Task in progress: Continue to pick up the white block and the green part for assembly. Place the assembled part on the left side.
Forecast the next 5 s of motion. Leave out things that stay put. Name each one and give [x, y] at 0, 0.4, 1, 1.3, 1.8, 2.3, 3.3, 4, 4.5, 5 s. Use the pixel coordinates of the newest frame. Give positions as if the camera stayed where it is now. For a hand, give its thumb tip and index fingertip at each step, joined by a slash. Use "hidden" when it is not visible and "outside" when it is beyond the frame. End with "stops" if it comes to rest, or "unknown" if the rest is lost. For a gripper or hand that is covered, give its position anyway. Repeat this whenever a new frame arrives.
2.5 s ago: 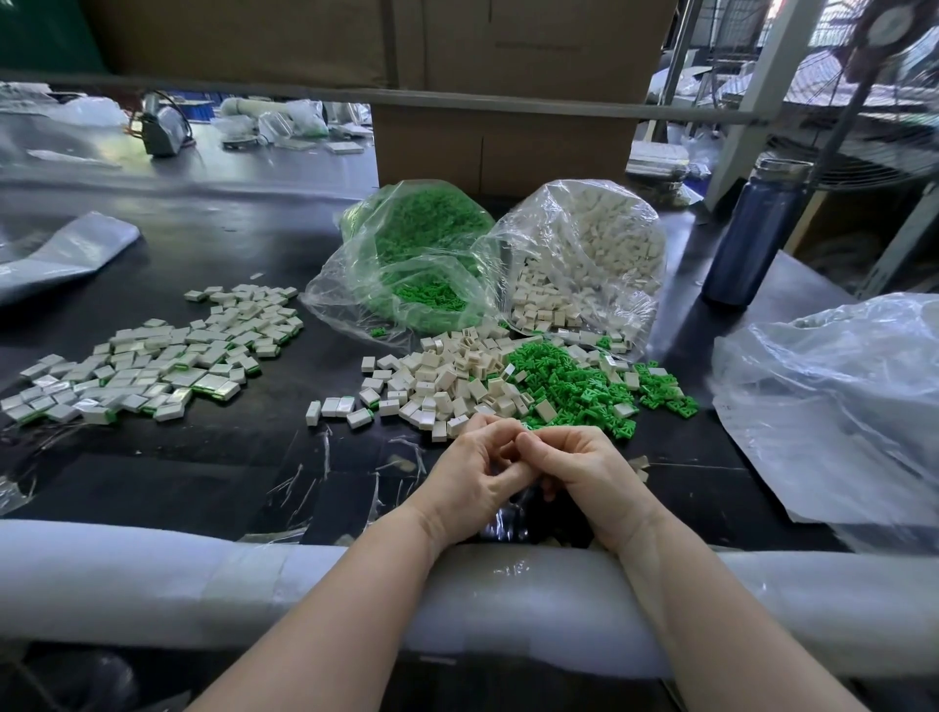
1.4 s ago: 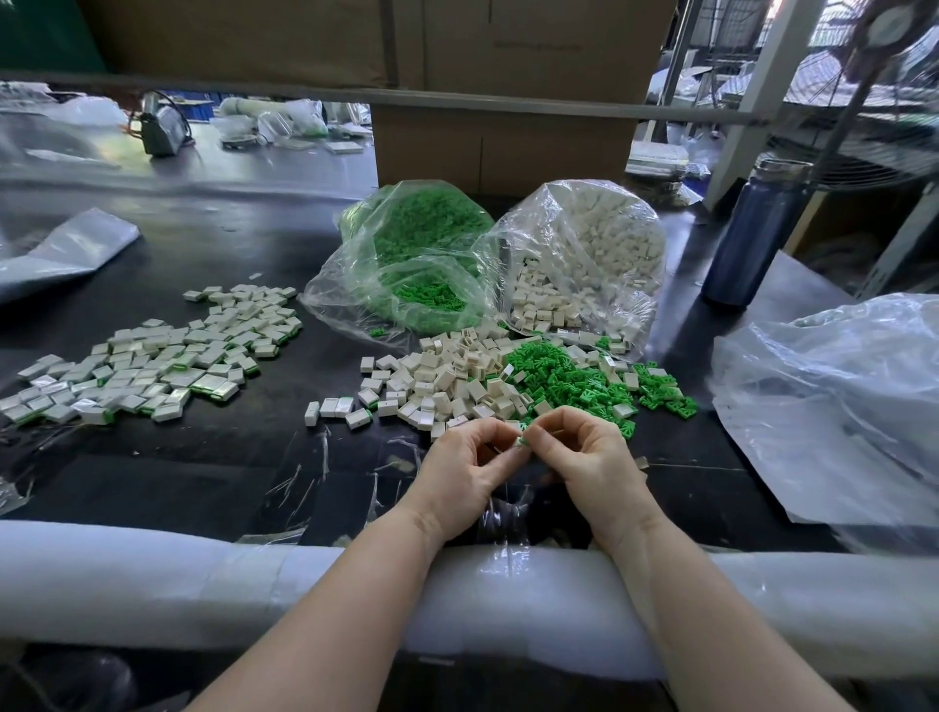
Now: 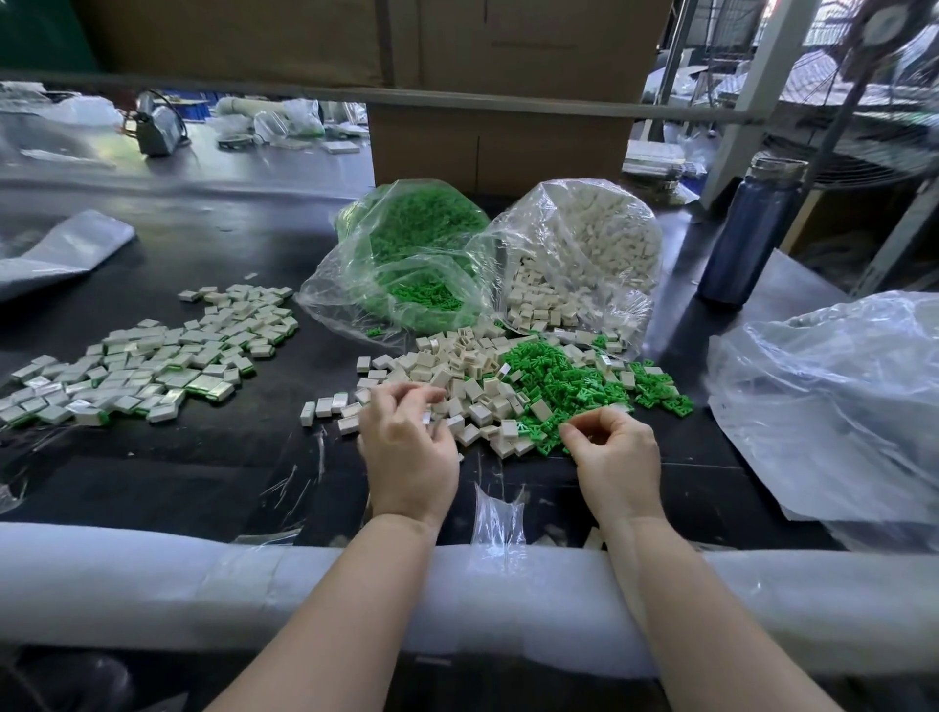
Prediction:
small white block: hidden hidden [486, 443] [482, 436] [506, 439] [509, 438] [513, 460] [508, 445] stops
small green plastic part: hidden hidden [560, 435] [553, 418] [523, 428] [518, 438] [521, 457] [521, 445] [522, 440] hidden
left hand: [438, 419]/[440, 391] [501, 437]/[503, 400] [490, 436]/[498, 411] [504, 432]/[496, 413] [515, 444]/[521, 431] [509, 443]/[512, 432] [510, 455]/[522, 453] [518, 450]/[520, 436] [514, 440]/[519, 445] [515, 444]/[519, 451]
right hand: [560, 421]/[561, 430] [550, 437]/[546, 422] [555, 427]/[553, 426] [558, 409]/[551, 413] [522, 432]/[529, 424] [516, 439]/[512, 434] [517, 459]/[523, 451] [515, 443]/[520, 442] [520, 434]/[521, 442] [511, 442]/[515, 451]

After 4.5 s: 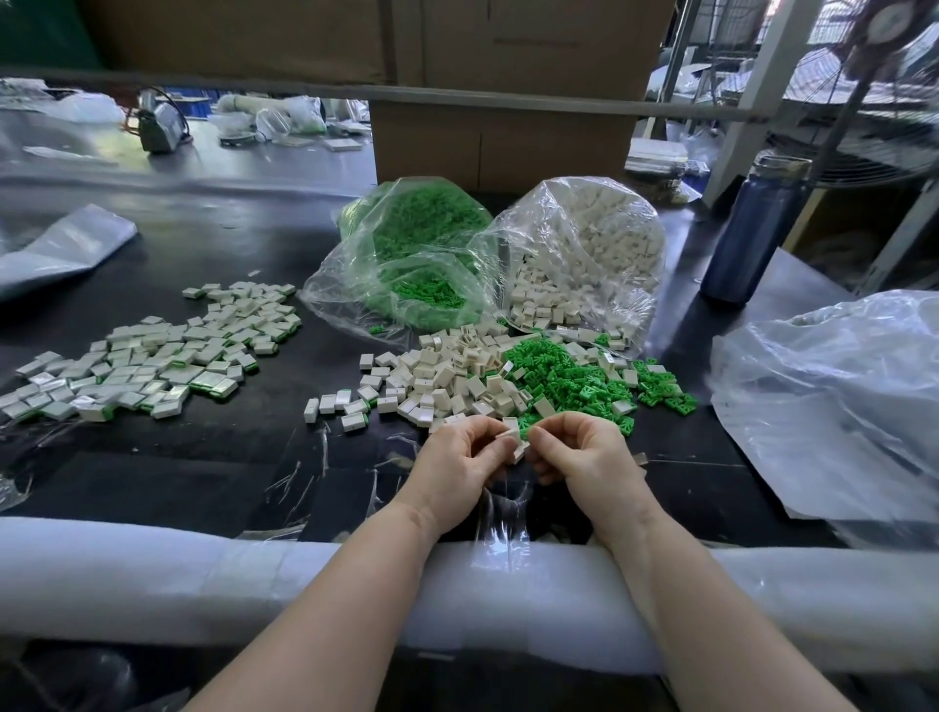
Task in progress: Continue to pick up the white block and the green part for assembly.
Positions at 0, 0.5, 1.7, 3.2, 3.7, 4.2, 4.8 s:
left hand: [517, 437]/[523, 442] [518, 442]/[522, 448] [530, 447]/[539, 438] [537, 465]/[545, 458] [536, 465]/[544, 460] [535, 447]/[540, 438] [517, 438]/[520, 427]
right hand: [523, 431]/[524, 439] [514, 439]/[519, 448] [514, 428]/[504, 449] [510, 448]/[501, 463] [513, 448]/[497, 463] [519, 421]/[501, 445] [509, 443]/[513, 439]

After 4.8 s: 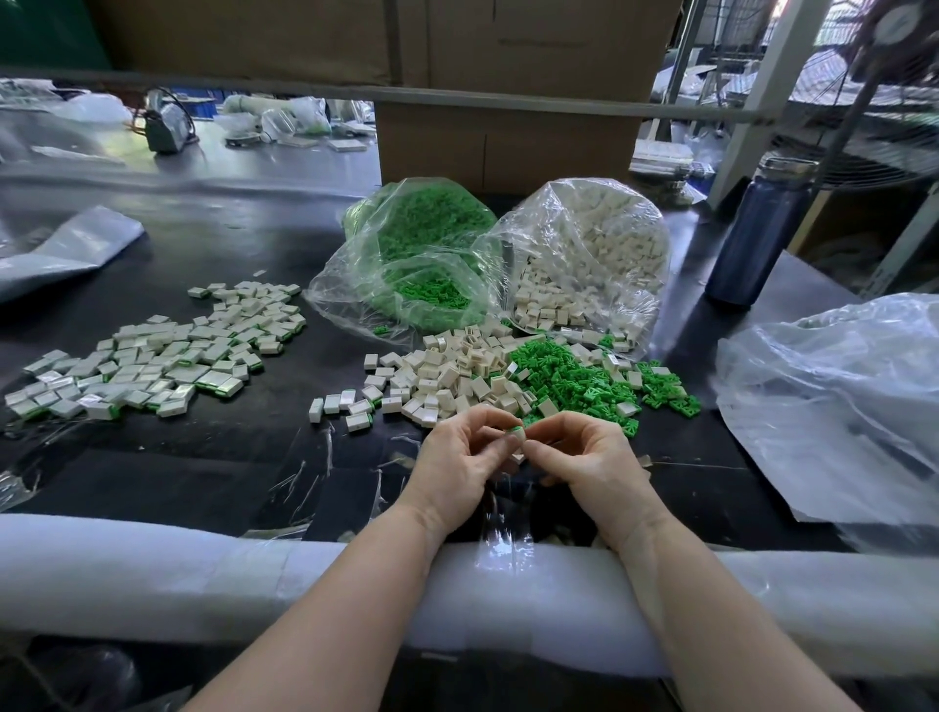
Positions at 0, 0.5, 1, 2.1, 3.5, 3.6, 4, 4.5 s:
small white block: [515, 436] [525, 440] [527, 444] [528, 448] [526, 442] [524, 442] [429, 401] [403, 406]
left hand: [521, 440]/[525, 429] [529, 447]/[527, 429] [531, 453]/[524, 434] [534, 456]/[528, 443] [521, 438]/[519, 431] [522, 439]/[521, 433] [426, 394]/[432, 385] [407, 416]/[370, 396]
right hand: [514, 444]/[518, 440] [526, 443]/[522, 443] [528, 442]/[520, 445] [528, 445]/[519, 449] [526, 436]/[526, 432] [521, 437]/[524, 431] [535, 428]/[534, 424] [583, 407]/[580, 418]

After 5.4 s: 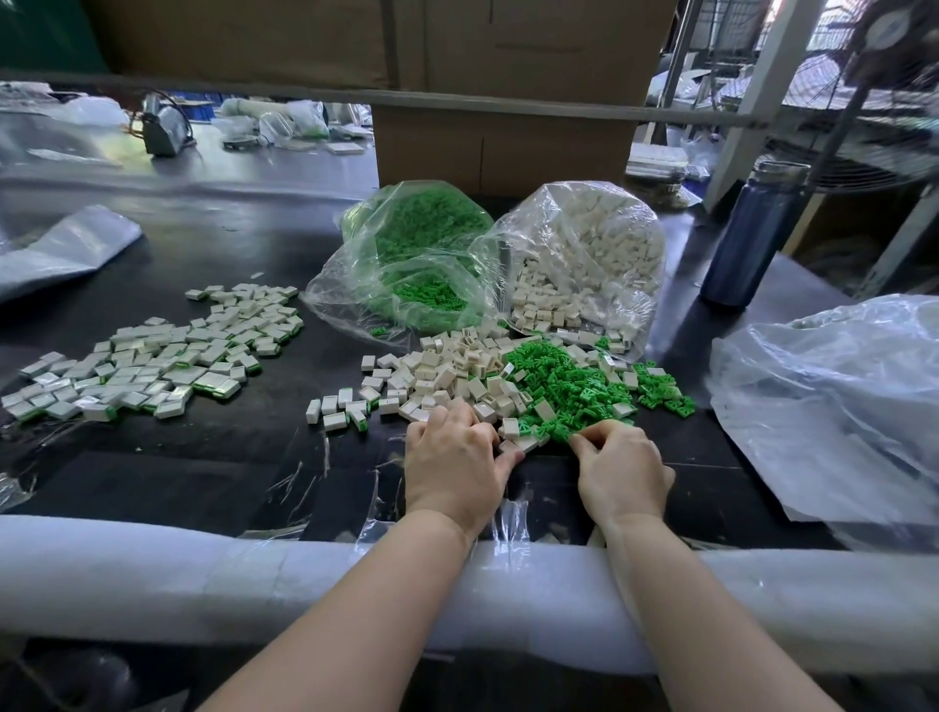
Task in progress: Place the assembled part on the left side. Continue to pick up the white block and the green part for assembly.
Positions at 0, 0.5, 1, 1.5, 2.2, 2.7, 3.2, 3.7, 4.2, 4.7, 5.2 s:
small white block: hidden [511, 436] [516, 435] [512, 429] [514, 438] [514, 430] [511, 430] [516, 436] [511, 438] [485, 418] [468, 414]
small green plastic part: hidden [541, 421] [528, 427] [527, 426] [533, 426] [534, 422] [531, 420] [532, 422] [535, 424] [525, 440] [507, 501]
left hand: [525, 437]/[496, 429] [517, 443]/[524, 425] [517, 436]/[520, 435] [507, 432]/[509, 428] [511, 436]/[516, 438] [514, 429]/[519, 432] [506, 432]/[524, 411] [512, 440]/[539, 416] [510, 437]/[533, 418] [481, 415]/[502, 401] [467, 408]/[486, 396]
right hand: [576, 426]/[574, 430] [542, 423]/[543, 419] [525, 436]/[527, 426] [518, 441]/[527, 433] [534, 428]/[533, 414] [533, 429]/[533, 421] [534, 425]/[539, 417] [532, 429]/[538, 420] [537, 427]/[541, 418] [526, 439]/[523, 433] [504, 489]/[503, 487]

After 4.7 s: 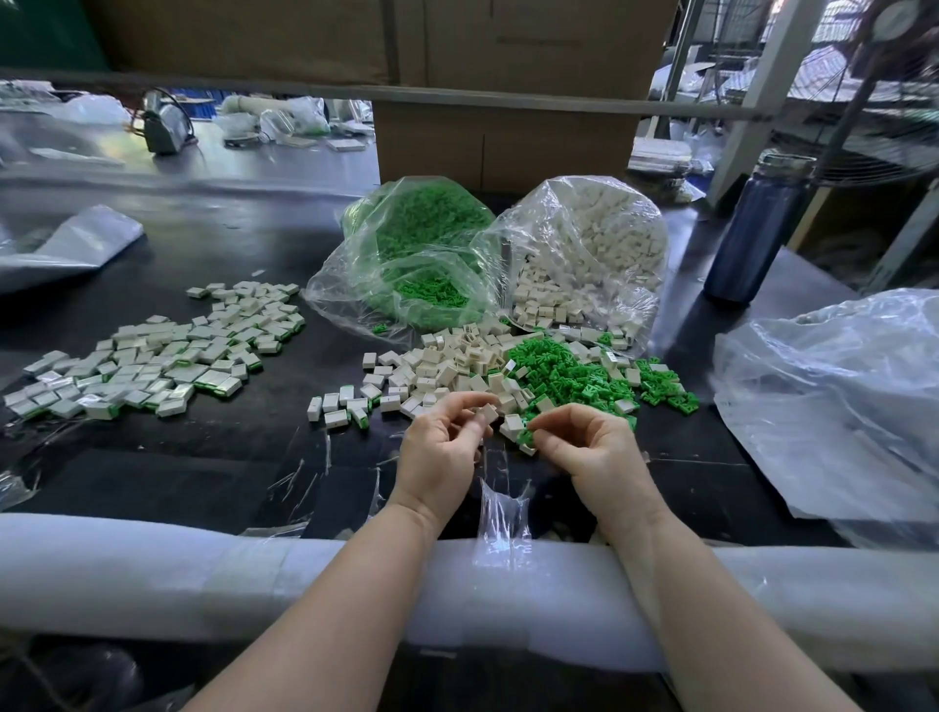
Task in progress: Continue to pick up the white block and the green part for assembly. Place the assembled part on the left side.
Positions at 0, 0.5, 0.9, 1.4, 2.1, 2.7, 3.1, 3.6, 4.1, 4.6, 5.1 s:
small white block: [486, 415] [469, 411] [479, 411] [483, 416] [501, 437] [500, 432] [502, 432] [512, 439] [513, 442] [514, 454] [517, 441]
small green plastic part: [525, 437] [507, 499] [522, 505] [541, 512] stops
small green plastic part: hidden hidden hidden hidden [579, 437] [558, 422] [527, 454] [527, 432] [521, 442] [522, 452] [522, 454]
left hand: [482, 412]/[503, 398] [468, 405]/[487, 393] [470, 409]/[488, 395] [474, 413]/[495, 400] [495, 431]/[518, 425] [499, 429]/[512, 425] [498, 428]/[511, 427] [512, 438]/[520, 432] [512, 440]/[522, 432] [511, 442]/[529, 443] [518, 442]/[533, 428]
right hand: [527, 436]/[525, 431] [505, 487]/[504, 484] [553, 438]/[536, 439] [535, 476]/[540, 494] [580, 435]/[583, 424] [560, 415]/[552, 421] [532, 439]/[530, 450] [526, 444]/[525, 431] [522, 443]/[516, 438] [518, 450]/[525, 443] [526, 439]/[526, 436]

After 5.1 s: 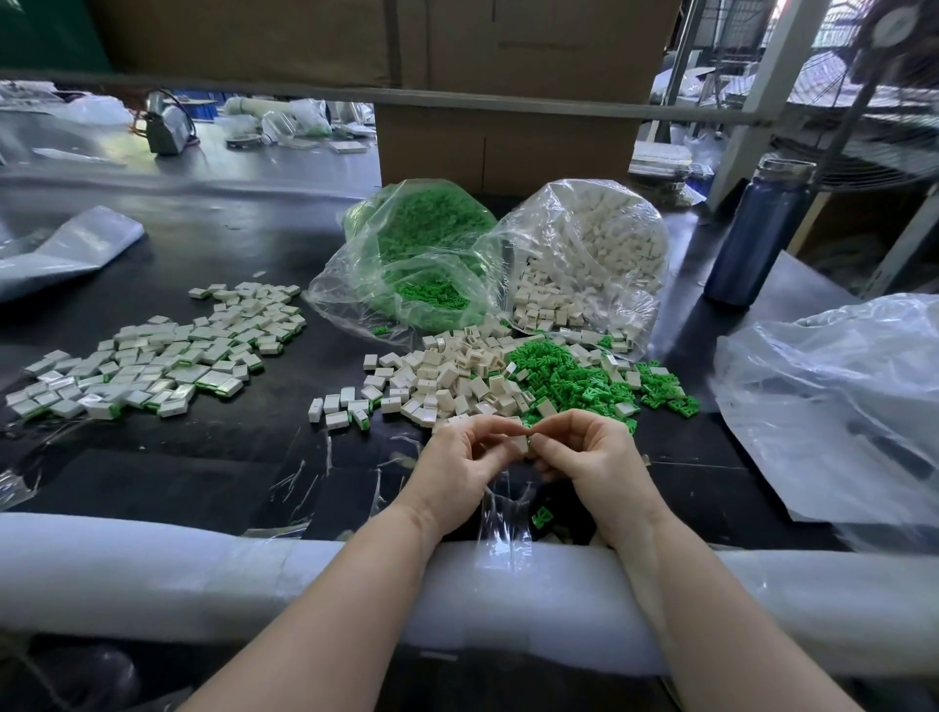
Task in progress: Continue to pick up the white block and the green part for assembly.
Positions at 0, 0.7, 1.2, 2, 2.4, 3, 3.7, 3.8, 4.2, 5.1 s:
small white block: [518, 443] [514, 457] [519, 443] [512, 440] [514, 437] [514, 439] [517, 460] stops
small green plastic part: [523, 456] [523, 459] [523, 453] [524, 442] [527, 436] [523, 437] [524, 460] [526, 460] [527, 465] hidden
left hand: [519, 444]/[534, 431] [512, 447]/[525, 450] [518, 440]/[534, 433] [512, 428]/[516, 441] [512, 427]/[521, 439] [511, 432]/[521, 432] [518, 448]/[528, 449] stops
right hand: [527, 441]/[527, 438] [518, 460]/[524, 451] [525, 446]/[529, 441] [522, 439]/[519, 443] [526, 431]/[526, 445] [521, 434]/[524, 448] [521, 455]/[526, 466] [521, 457]/[527, 468] [522, 463]/[534, 474] [517, 455]/[526, 467]

